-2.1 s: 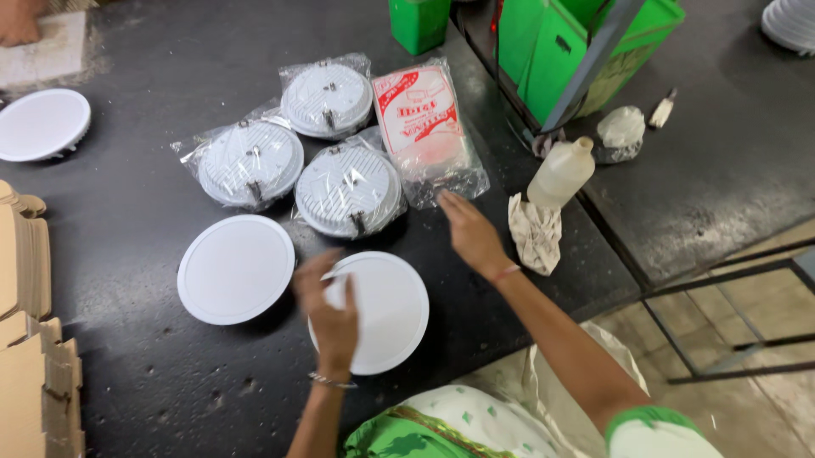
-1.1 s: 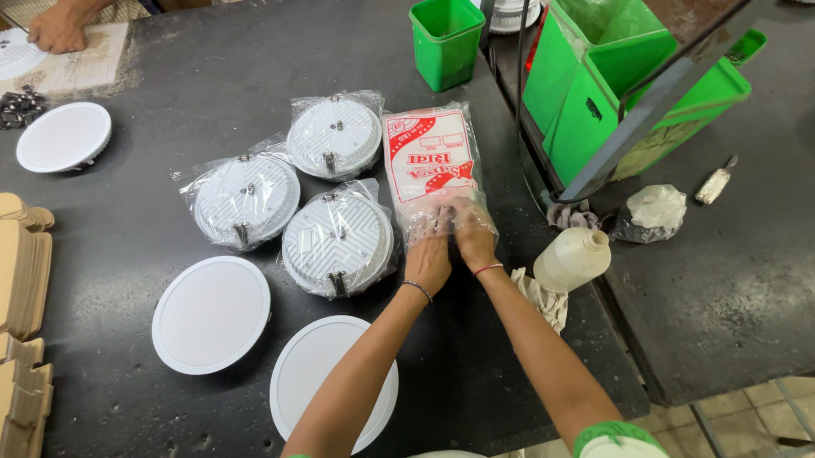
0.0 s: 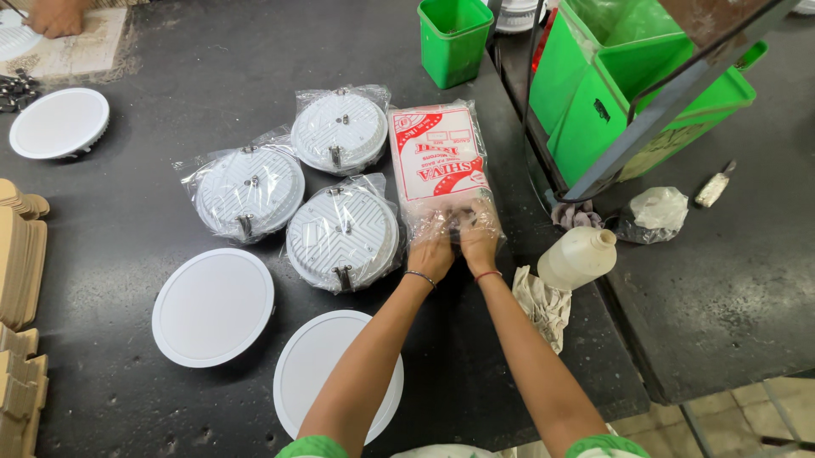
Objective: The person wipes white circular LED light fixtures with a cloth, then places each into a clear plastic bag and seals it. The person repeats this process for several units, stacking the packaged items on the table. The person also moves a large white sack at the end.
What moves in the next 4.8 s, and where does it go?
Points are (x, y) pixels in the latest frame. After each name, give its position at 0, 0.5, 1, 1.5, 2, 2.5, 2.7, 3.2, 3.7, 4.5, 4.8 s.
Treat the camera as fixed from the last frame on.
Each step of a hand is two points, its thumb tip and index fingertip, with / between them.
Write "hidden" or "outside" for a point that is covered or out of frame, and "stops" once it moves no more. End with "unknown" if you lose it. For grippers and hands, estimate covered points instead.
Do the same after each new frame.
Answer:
white round LED light fixture: (213, 307) (213, 307) (213, 307) (213, 307) (213, 307) (213, 307) (213, 307) (213, 307) (213, 307) (234, 293) (222, 296)
clear plastic bag: hidden (458, 248) (492, 365) (302, 368) outside outside outside outside (56, 452) outside (5, 341)
left hand: (445, 238)/(449, 202) (463, 221)/(463, 188) (453, 236)/(473, 235) (197, 331)/(190, 321) (179, 406)/(156, 391) (138, 396)/(158, 407) (27, 426)/outside outside unknown
right hand: (459, 212)/(463, 210) (469, 295)/(471, 301) (548, 251)/(544, 255) (405, 304)/(401, 285) (201, 388)/(197, 382) (215, 400)/(221, 408) (250, 414)/(262, 417) (128, 421)/(79, 424) (156, 415)/(109, 423) (291, 298)/(261, 285) (287, 296)/(260, 285)

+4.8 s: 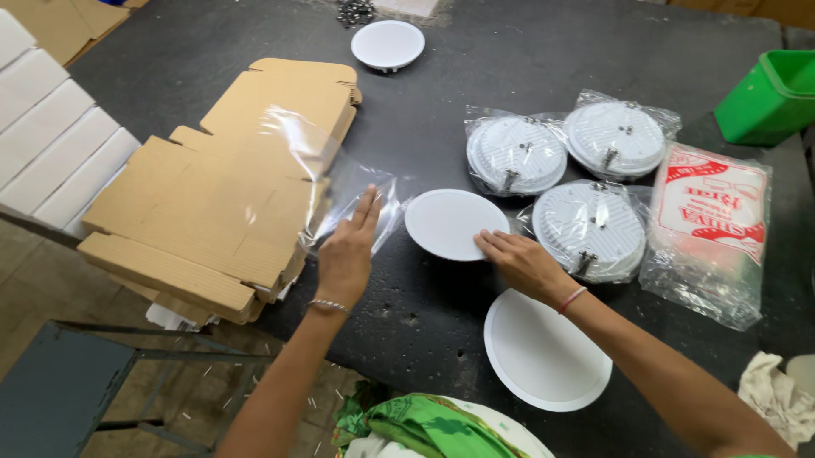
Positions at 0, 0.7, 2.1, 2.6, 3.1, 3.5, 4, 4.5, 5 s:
white round LED light fixture: (456, 225) (476, 271) (420, 297) (437, 273) (420, 247) (413, 242) (409, 279) (422, 342) (422, 345)
clear plastic bag: (329, 178) (374, 228) (385, 268) (417, 258) (412, 247) (415, 252) (405, 272) (419, 327) (419, 336)
left hand: (353, 235)/(377, 191) (404, 278)/(431, 222) (476, 247)/(471, 254) (462, 348)/(438, 275) (428, 297)/(438, 289) (407, 289)/(418, 258) (385, 252)/(381, 238) (412, 296)/(410, 291) (430, 297)/(430, 286)
right hand: (498, 253)/(482, 232) (544, 268)/(531, 269) (475, 299)/(465, 295) (486, 303)/(478, 287) (469, 264)/(461, 261) (461, 260)/(456, 256) (545, 234)/(533, 223) (464, 302)/(447, 294) (448, 320)/(440, 314)

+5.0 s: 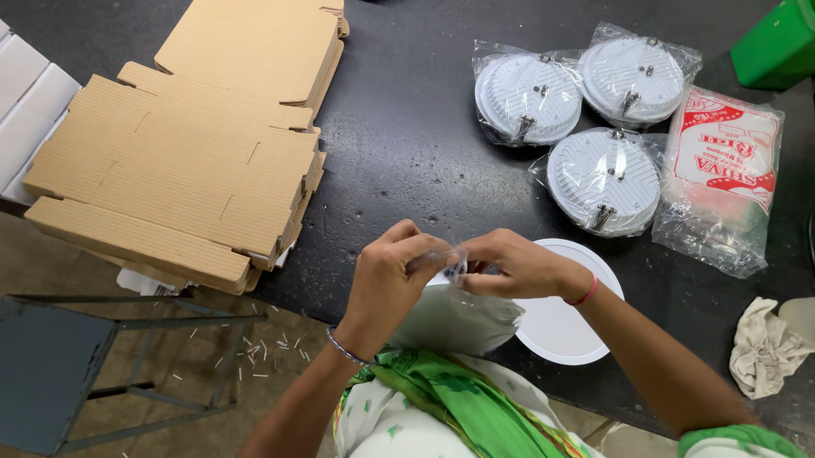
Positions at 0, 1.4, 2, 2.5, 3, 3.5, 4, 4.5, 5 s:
white round LED light fixture: (452, 316) (470, 313) (489, 220) (604, 99) stops
clear plastic bag: (452, 308) (471, 307) (489, 220) (604, 99) stops
clear plastic bag: hidden hidden hidden hidden hidden hidden hidden (675, 225) (633, 344)
left hand: (449, 259)/(448, 249) (429, 287)/(451, 274) (355, 233)/(354, 205) (356, 257)/(357, 235) (429, 281)/(435, 265) (545, 320)/(548, 309) (570, 327)/(572, 316) (587, 325)/(590, 307) (594, 287)/(605, 268)
right hand: (464, 281)/(454, 275) (464, 279)/(448, 271) (525, 190)/(520, 192) (631, 120)/(622, 119) (683, 263)/(692, 249) (692, 236)/(698, 238) (655, 250)/(689, 233) (669, 236)/(668, 233) (646, 312)/(660, 289)

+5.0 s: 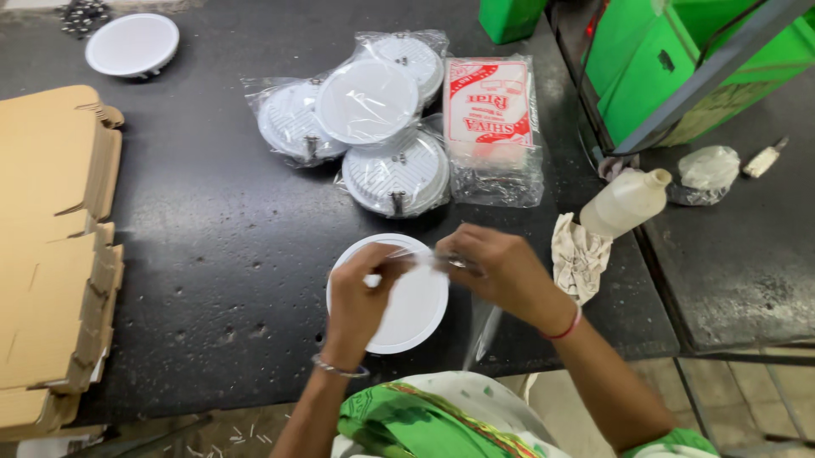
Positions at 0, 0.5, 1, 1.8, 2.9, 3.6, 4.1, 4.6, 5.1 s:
white round LED light fixture: (388, 294) (388, 294) (388, 294) (388, 294) (388, 294) (425, 310) (421, 266) (336, 323) (342, 316)
clear plastic bag: (446, 305) (325, 325) (261, 345) (249, 330) (244, 274) (265, 237) (284, 250) (289, 247) (281, 258)
left hand: (401, 268)/(400, 248) (231, 332)/(166, 312) (200, 301)/(184, 291) (163, 261)/(192, 268) (235, 227)/(272, 213) (325, 259)/(331, 250) (340, 281)/(366, 252) (334, 276)/(371, 259) (372, 282)/(382, 261)
right hand: (445, 272)/(444, 248) (354, 229)/(347, 219) (279, 276)/(282, 267) (292, 270)/(294, 283) (357, 263)/(358, 243) (437, 271)/(445, 259) (466, 268)/(466, 235) (377, 363)/(343, 349) (368, 360)/(337, 347)

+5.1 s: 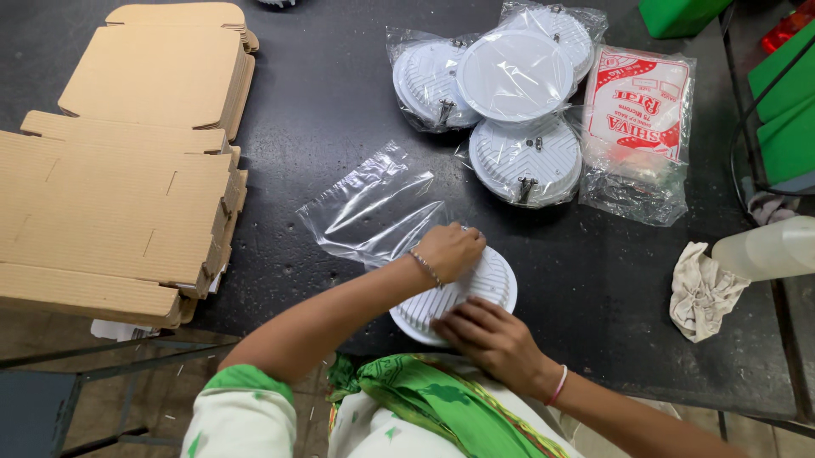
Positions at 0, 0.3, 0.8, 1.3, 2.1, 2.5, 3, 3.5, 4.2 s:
white round LED light fixture: (455, 293) (460, 272) (410, 258) (408, 261) (397, 235) (384, 219) (381, 216) (390, 216) (413, 225)
clear plastic bag: (378, 216) (372, 214) (365, 236) (362, 227) (403, 221) (390, 224) (388, 216) (394, 217) (419, 226)
left hand: (462, 261)/(476, 242) (384, 265)/(390, 230) (399, 318)/(393, 301) (442, 208)/(425, 209) (409, 288)/(380, 249) (371, 321)/(371, 299) (389, 290)/(396, 226) (410, 295)/(430, 274) (387, 236)/(399, 238)
right hand: (462, 339)/(437, 320) (465, 317)/(445, 297) (431, 309)/(405, 295) (427, 308)/(398, 300) (433, 282)/(402, 260) (417, 265)/(383, 243) (433, 283)/(416, 234) (464, 265)/(456, 249) (527, 214)/(525, 212)

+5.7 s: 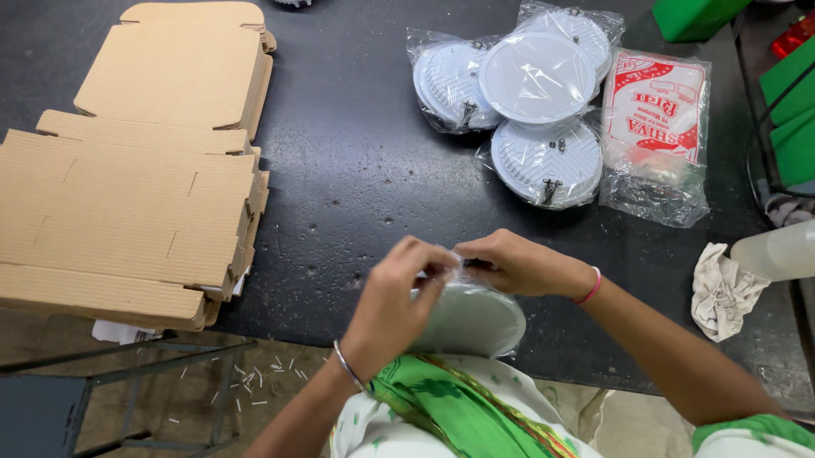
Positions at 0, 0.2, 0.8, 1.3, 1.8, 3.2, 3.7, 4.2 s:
white round LED light fixture: (461, 318) (463, 317) (460, 322) (466, 320) (487, 87) (544, 68) stops
clear plastic bag: (461, 312) (463, 311) (460, 315) (467, 315) (487, 87) (544, 68) stops
white round LED light fixture: hidden hidden hidden hidden hidden (317, 1) (375, 125) (384, 231)
white round LED light fixture: outside outside outside outside outside outside (353, 86) (430, 258)
left hand: (449, 279)/(451, 262) (474, 311)/(472, 281) (448, 280)/(443, 270) (442, 290)/(449, 280) (323, 263)/(327, 249) unknown
right hand: (463, 280)/(455, 264) (464, 277)/(459, 260) (463, 282)/(462, 268) (461, 293)/(463, 279) (523, 137)/(534, 118) outside (412, 112)/(413, 104) (513, 264)/(497, 263)

